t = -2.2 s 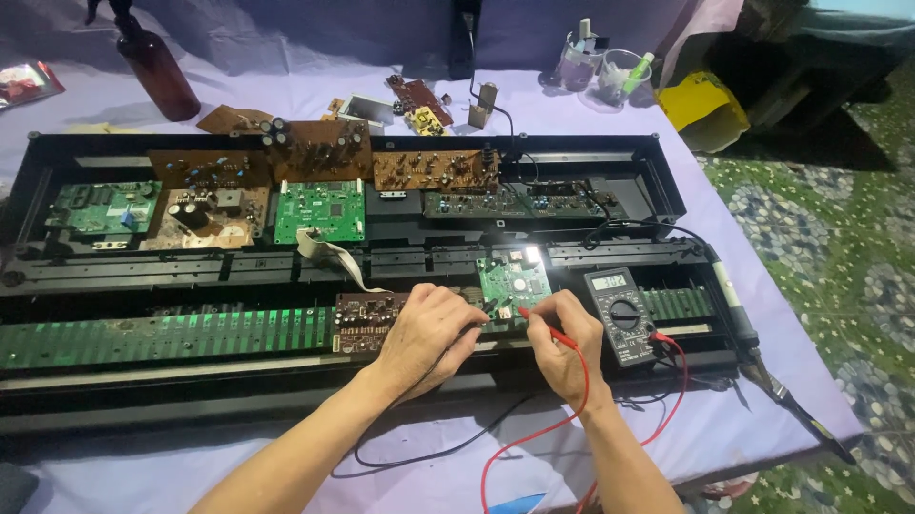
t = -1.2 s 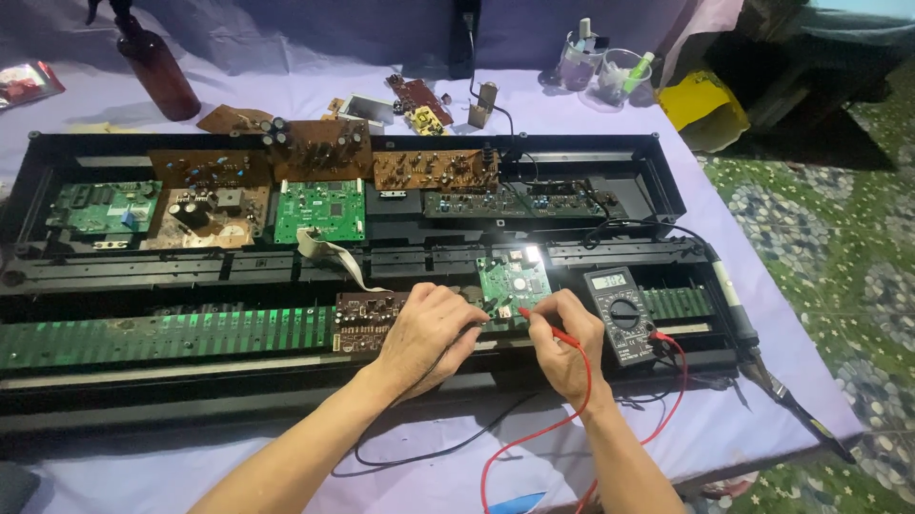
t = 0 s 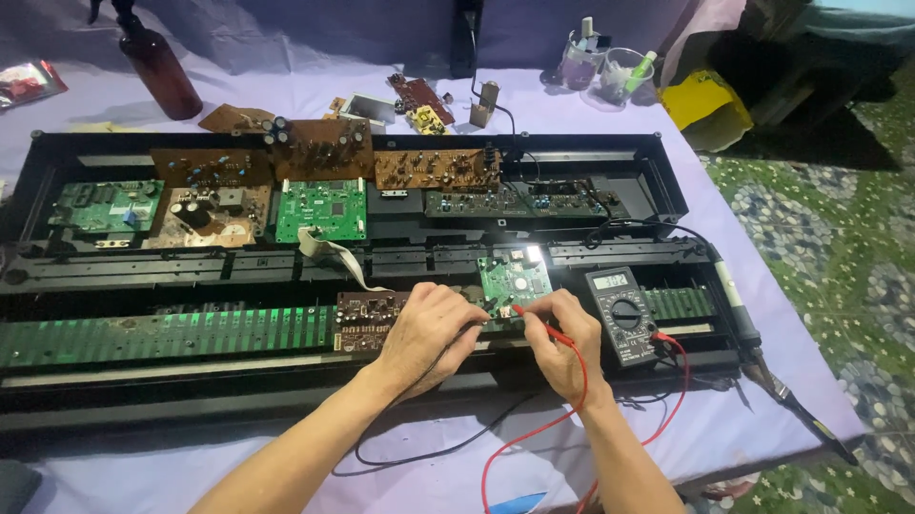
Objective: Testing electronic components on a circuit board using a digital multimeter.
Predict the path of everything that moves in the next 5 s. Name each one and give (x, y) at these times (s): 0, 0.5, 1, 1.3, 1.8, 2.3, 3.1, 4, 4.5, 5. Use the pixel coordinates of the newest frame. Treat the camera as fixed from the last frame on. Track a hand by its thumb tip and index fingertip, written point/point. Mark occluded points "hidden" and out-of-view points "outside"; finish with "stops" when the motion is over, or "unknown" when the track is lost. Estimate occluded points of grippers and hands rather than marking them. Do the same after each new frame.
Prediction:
red multimeter probe: (546, 327) (551, 335) (552, 337) (553, 337) (554, 334) (560, 307) (557, 299) (552, 307) stops

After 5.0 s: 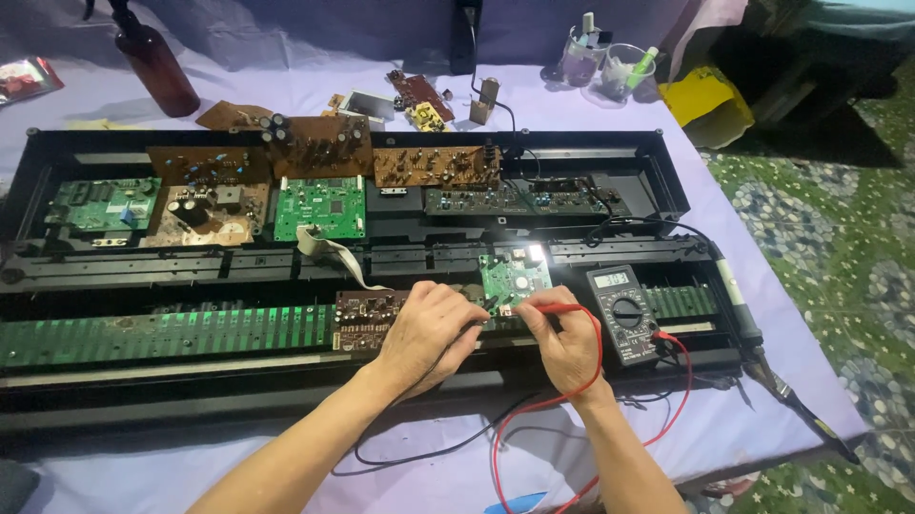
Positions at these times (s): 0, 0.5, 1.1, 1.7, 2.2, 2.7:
red multimeter probe: (550, 308) (574, 301) (639, 348) (574, 390) (585, 378) (583, 397)
black multimeter probe: (463, 328) (462, 330) (509, 378) (537, 409) (537, 402) (541, 402)
left hand: (479, 327)/(483, 319) (479, 328)/(483, 322) (505, 389)/(511, 379) (561, 463)/(535, 427) (504, 409)/(508, 417) (520, 418)/(542, 399)
right hand: (521, 304)/(520, 309) (558, 288)/(541, 300) (629, 346)/(626, 338) (598, 386)/(587, 373) (596, 385)/(598, 375) (622, 389)/(608, 384)

